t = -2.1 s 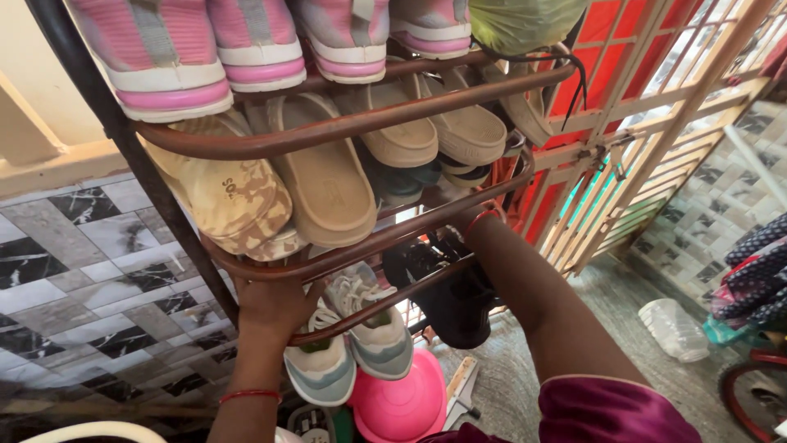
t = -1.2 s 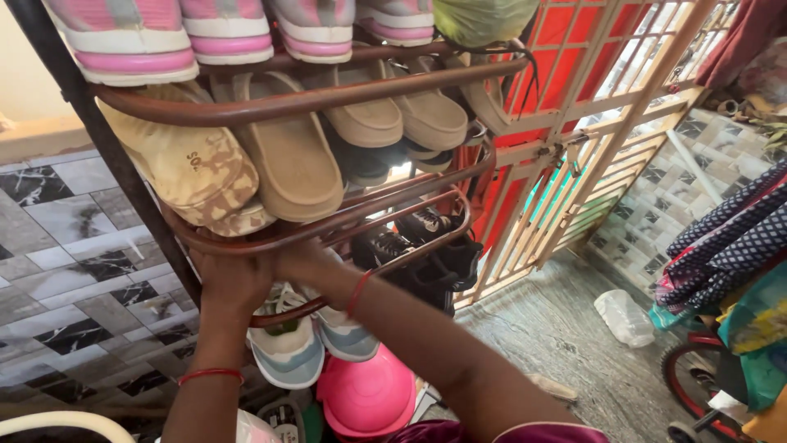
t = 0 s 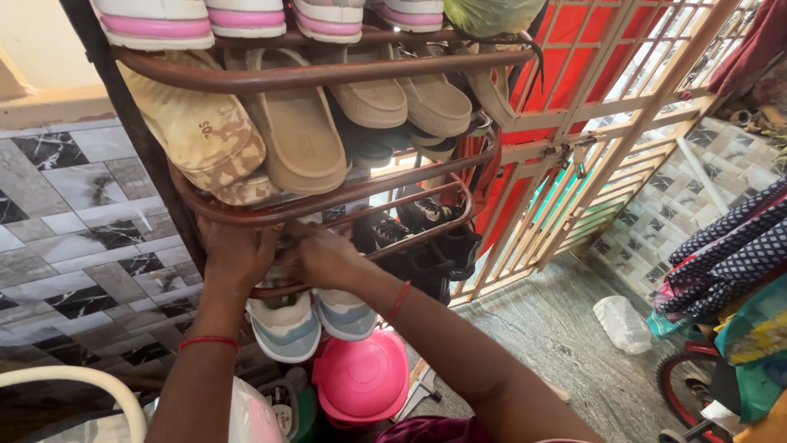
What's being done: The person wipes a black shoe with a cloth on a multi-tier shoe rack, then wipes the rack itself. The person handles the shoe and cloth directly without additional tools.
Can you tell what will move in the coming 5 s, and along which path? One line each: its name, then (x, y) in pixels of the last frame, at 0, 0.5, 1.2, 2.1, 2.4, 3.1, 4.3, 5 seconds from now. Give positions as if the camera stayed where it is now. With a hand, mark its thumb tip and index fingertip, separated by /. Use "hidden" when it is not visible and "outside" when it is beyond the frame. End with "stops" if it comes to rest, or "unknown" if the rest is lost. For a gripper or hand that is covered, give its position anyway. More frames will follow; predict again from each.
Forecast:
crumpled grey-beige cloth: (288, 250) (436, 190) (437, 162) (455, 192) (312, 250) (515, 164) (448, 159) hidden
left hand: (274, 221)/(264, 197) (291, 232)/(272, 208) (292, 244)/(275, 231) (286, 243)/(274, 225) (281, 240)/(276, 214) (290, 239)/(281, 207) (292, 232)/(284, 193) (279, 211)/(252, 168)
right hand: (291, 271)/(279, 260) (439, 184)/(448, 177) (430, 171)/(433, 168) (461, 212)/(462, 192) (331, 275)/(321, 244) (515, 168)/(522, 156) (423, 149)/(425, 139) (304, 194)/(301, 184)

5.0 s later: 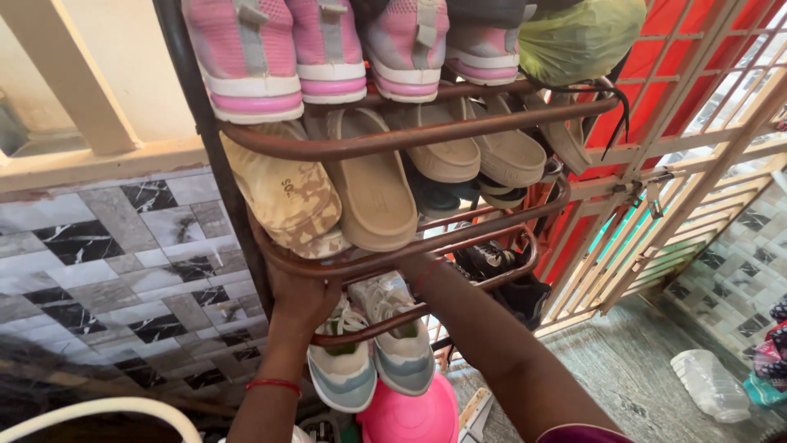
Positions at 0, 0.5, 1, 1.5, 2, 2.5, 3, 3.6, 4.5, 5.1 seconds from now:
crumpled grey-beige cloth: hidden hidden hidden (348, 297) (351, 291) (349, 288) hidden hidden (357, 284) (490, 220)
left hand: (348, 258)/(326, 214) (350, 267)/(330, 239) (346, 266)/(328, 238) (346, 268)/(339, 238) (350, 269)/(334, 228) (348, 267)/(336, 242) (355, 279)/(337, 257) (345, 272)/(330, 271) (350, 268)/(331, 262) (330, 263)/(334, 247)
right hand: (365, 233)/(363, 222) (351, 258)/(344, 250) (501, 226)/(497, 217) (347, 311)/(339, 278) (359, 310)/(355, 264) (361, 305)/(360, 270) (357, 299)/(342, 274) (381, 279)/(378, 263) (368, 300)/(352, 268) (478, 243)/(475, 220)

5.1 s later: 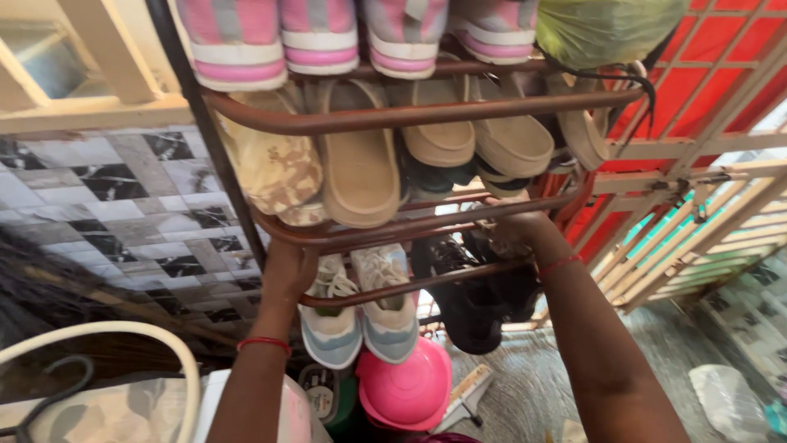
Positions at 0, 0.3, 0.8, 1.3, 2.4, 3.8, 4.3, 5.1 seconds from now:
crumpled grey-beige cloth: (498, 212) (332, 273) (373, 267) (332, 298) (565, 205) (559, 215) (528, 205) (512, 213)
left hand: (318, 239)/(325, 224) (310, 242)/(309, 221) (314, 238)/(314, 225) (314, 230)/(312, 214) (345, 249)/(336, 242) (348, 261)/(337, 254) (350, 258)/(349, 242) (349, 258)/(336, 246)
right hand: (482, 235)/(483, 210) (345, 268)/(339, 257) (365, 257)/(372, 258) (330, 324)/(322, 305) (562, 235)/(567, 207) (501, 208)/(504, 199) (480, 172)/(481, 164) (499, 216)/(496, 213)

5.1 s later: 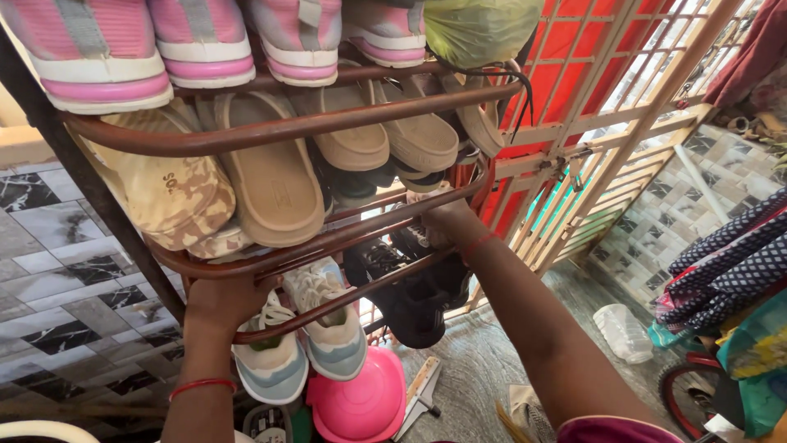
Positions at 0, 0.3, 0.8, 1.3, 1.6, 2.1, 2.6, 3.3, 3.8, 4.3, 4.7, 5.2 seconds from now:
crumpled grey-beige cloth: (428, 204) (416, 236) (297, 289) (304, 284) (315, 273) (371, 248) hidden hidden hidden hidden hidden hidden
left hand: (276, 279)/(259, 270) (279, 280)/(268, 257) (283, 281)/(267, 249) (305, 292)/(280, 249) (329, 279)/(300, 255) (371, 263)/(363, 238) (255, 273)/(246, 261) (200, 224)/(187, 216) (315, 207)/(301, 197) (387, 197)/(374, 188) (422, 188)/(409, 178) (430, 178)/(416, 166)
right hand: (417, 210)/(414, 207) (400, 211)/(398, 194) (259, 259)/(254, 252) (392, 221)/(398, 199) (391, 221)/(396, 197) (392, 221)/(395, 199) (392, 219)/(395, 198) (392, 223)/(396, 200) (391, 222)/(395, 197) (447, 179)/(444, 181) (468, 173)/(444, 185) (475, 177)/(447, 195)

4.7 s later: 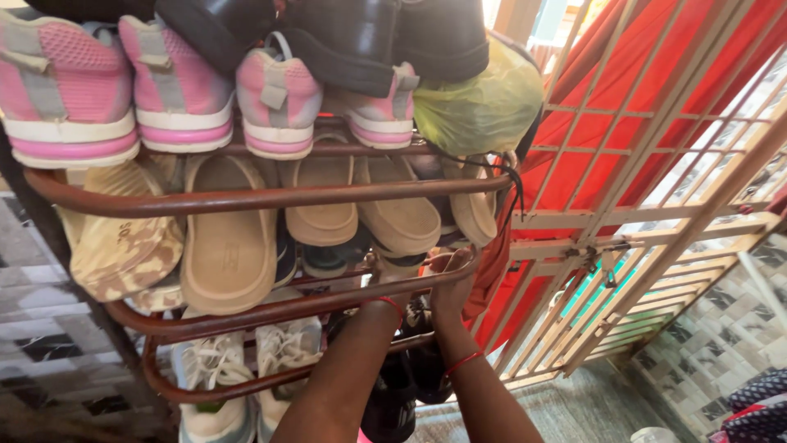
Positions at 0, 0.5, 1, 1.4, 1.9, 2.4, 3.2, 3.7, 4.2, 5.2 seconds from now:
crumpled grey-beige cloth: hidden hidden hidden hidden (260, 358) (390, 304) (221, 357) outside (121, 384) (70, 349)
left hand: (418, 257)/(408, 244) (427, 249)/(416, 234) (377, 276)/(364, 254) (267, 313)/(265, 304) (239, 345)/(254, 319) (430, 300)/(432, 291) (219, 340)/(230, 318) (7, 334)/outside (146, 405)/(106, 378) (69, 335)/(41, 296)
right hand: (461, 252)/(439, 260) (468, 259)/(440, 270) (462, 261)/(445, 264) (459, 262)/(442, 266) (451, 263)/(437, 269) (466, 259)/(443, 261) (451, 262)/(441, 267) (438, 269)/(433, 269) (430, 268)/(426, 270) (429, 270)/(422, 270)

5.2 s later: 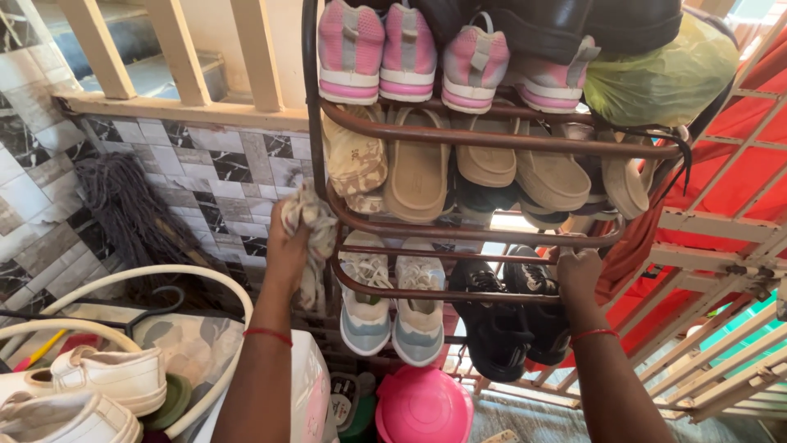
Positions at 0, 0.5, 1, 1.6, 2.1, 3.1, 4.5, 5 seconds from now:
crumpled grey-beige cloth: (310, 228) (293, 110) (307, 188) (324, 254) (377, 286) (624, 287) (601, 293) (528, 285)
left hand: (311, 219)/(300, 191) (302, 107)/(272, 88) (313, 195)/(292, 176) (327, 263)/(308, 241) (375, 275)/(373, 252) (425, 274)/(411, 231) (422, 276)/(408, 235) (419, 271)/(405, 233)
right hand: (564, 236)/(556, 236) (569, 237)/(562, 237) (566, 236)/(559, 234) (563, 232)/(556, 238) (469, 285)/(476, 260) (611, 291)/(632, 263) (601, 285)/(629, 261) (532, 264)/(538, 254)

